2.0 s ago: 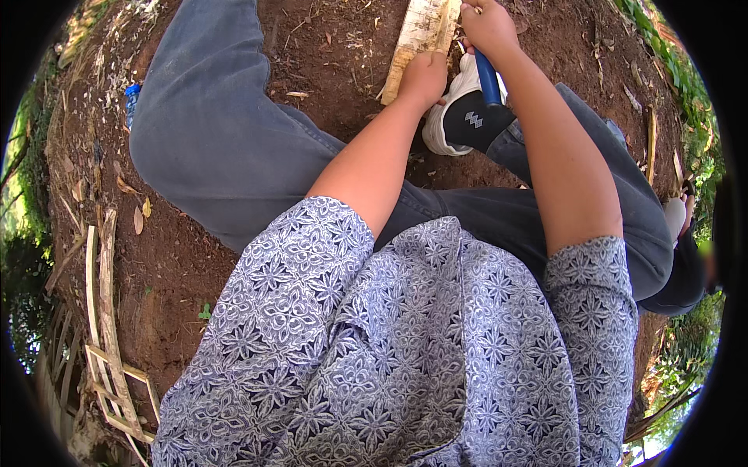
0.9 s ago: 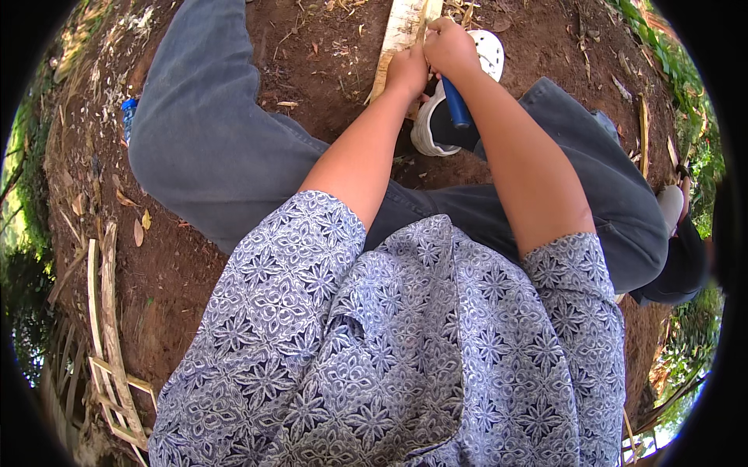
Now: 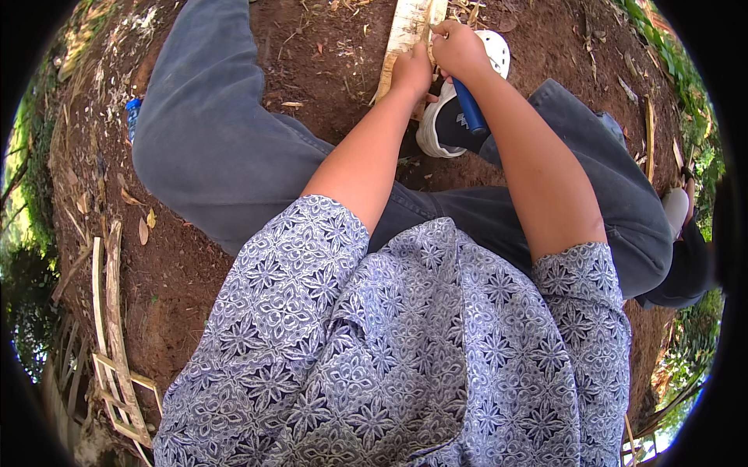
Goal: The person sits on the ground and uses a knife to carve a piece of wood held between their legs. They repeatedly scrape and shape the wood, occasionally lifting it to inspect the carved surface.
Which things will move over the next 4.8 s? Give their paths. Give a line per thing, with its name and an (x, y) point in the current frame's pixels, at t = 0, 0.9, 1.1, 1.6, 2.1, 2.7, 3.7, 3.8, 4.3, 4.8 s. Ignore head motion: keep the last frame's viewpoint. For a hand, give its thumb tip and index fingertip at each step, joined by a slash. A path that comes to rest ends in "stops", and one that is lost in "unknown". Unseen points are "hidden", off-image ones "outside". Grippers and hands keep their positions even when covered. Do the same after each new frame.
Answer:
blue-handled knife: (465, 99) (481, 103) (472, 106) (480, 70) (473, 107) (501, 98) (497, 80) (500, 99) (466, 105) (492, 101)
right hand: (433, 36)/(432, 33) (440, 46)/(441, 40) (437, 44)/(437, 39) (456, 12)/(459, 10) (435, 45)/(437, 41) (454, 40)/(453, 34) (456, 26)/(457, 22) (452, 40)/(452, 36) (442, 36)/(440, 32) (448, 43)/(447, 38)

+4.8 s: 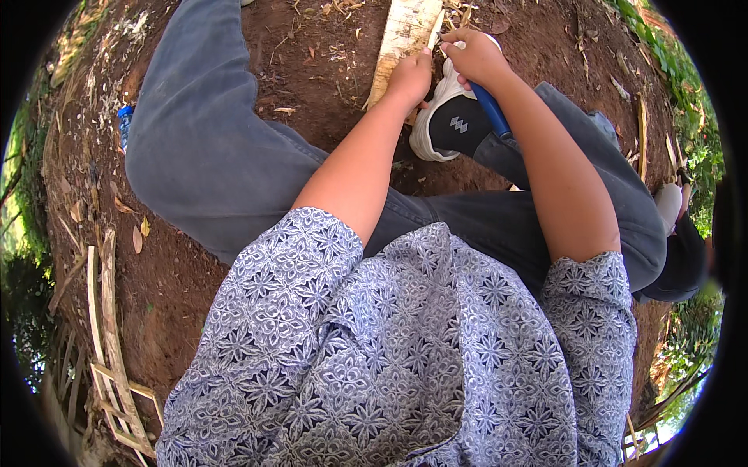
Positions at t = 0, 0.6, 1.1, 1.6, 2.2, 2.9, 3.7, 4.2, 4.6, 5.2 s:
blue-handled knife: (487, 104) (464, 100) (489, 102) (466, 102) (483, 99) (465, 66) (475, 103) (468, 81) (475, 106) (486, 87)
right hand: (444, 46)/(443, 41) (439, 33)/(442, 28) (446, 46)/(445, 41) (436, 41)/(434, 37) (437, 39)/(438, 35) (445, 7)/(448, 2) (434, 42)/(435, 36) (442, 17)/(443, 14) (433, 44)/(434, 39) (447, 26)/(448, 22)

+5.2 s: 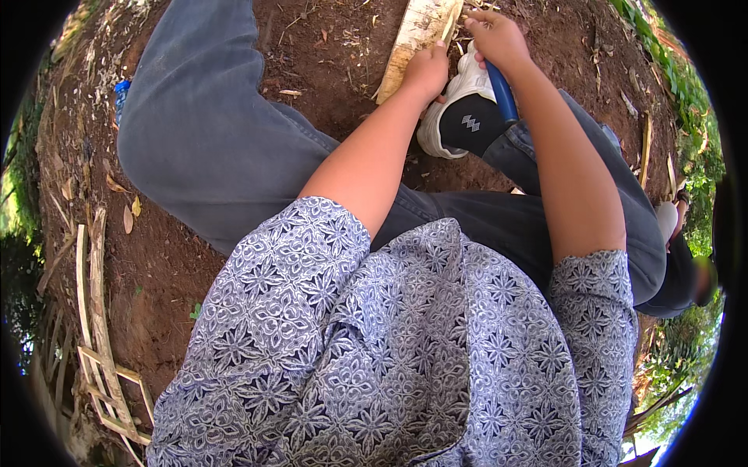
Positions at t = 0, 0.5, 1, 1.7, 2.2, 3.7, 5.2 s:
blue-handled knife: (499, 86) (482, 100) (500, 96) (487, 74) (494, 102) (495, 92) (477, 81)
right hand: (466, 21)/(467, 17) (448, 35)/(451, 32) (467, 33)/(468, 29) (467, 11)/(471, 8) (450, 36)/(452, 31) (455, 27)/(455, 21) (456, 22)/(457, 18)

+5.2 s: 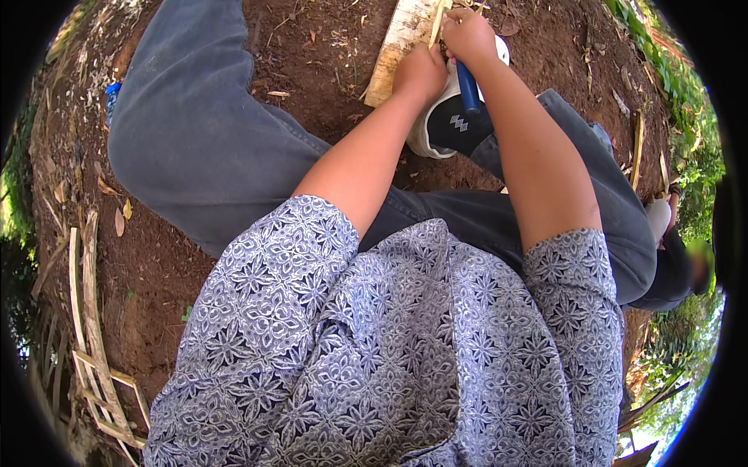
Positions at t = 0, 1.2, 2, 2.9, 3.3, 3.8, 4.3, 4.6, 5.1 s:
blue-handled knife: (466, 82) (483, 84) (470, 79) (479, 89) (479, 78) (480, 77) (494, 78) (485, 84) (486, 65)

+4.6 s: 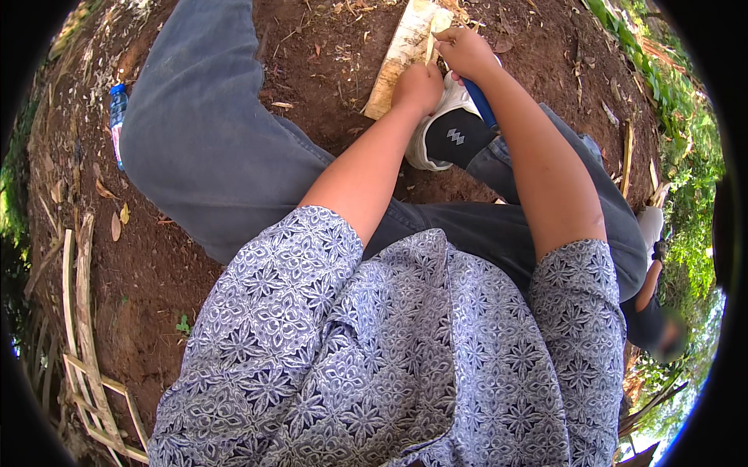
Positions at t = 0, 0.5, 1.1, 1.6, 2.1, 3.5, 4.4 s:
blue-handled knife: (478, 99) (480, 81) (462, 98) (482, 106) (475, 80) (478, 102) (480, 101)
right hand: (438, 45)/(435, 42) (439, 28)/(442, 27) (430, 39)/(431, 36) (436, 50)/(435, 46) (435, 30)/(438, 28) (436, 45)/(435, 39) (436, 46)/(436, 41)

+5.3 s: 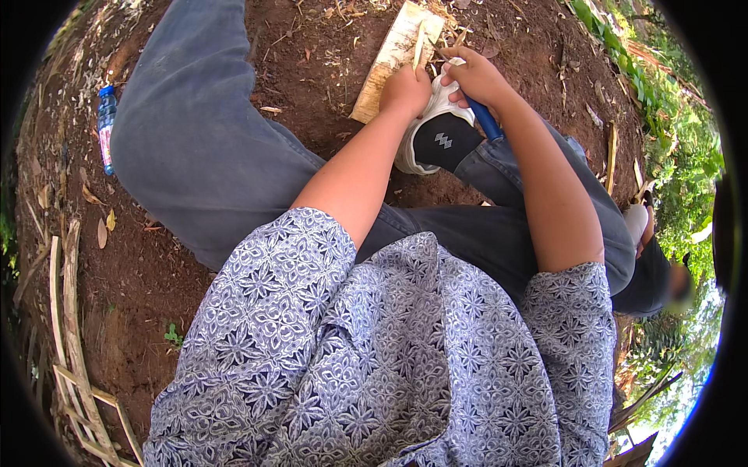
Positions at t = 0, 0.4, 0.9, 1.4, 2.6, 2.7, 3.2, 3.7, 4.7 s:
blue-handled knife: (482, 114) (469, 116) (468, 106) (462, 109) (448, 104) (445, 96) (459, 108) (447, 97) (449, 96)
right hand: (445, 68)/(443, 55) (437, 64)/(433, 57) (438, 55)/(434, 49) (434, 57)/(430, 50) (431, 55)/(425, 44) (434, 48)/(428, 38) (433, 57)/(428, 52) (424, 52)/(420, 40) (427, 50)/(423, 44)

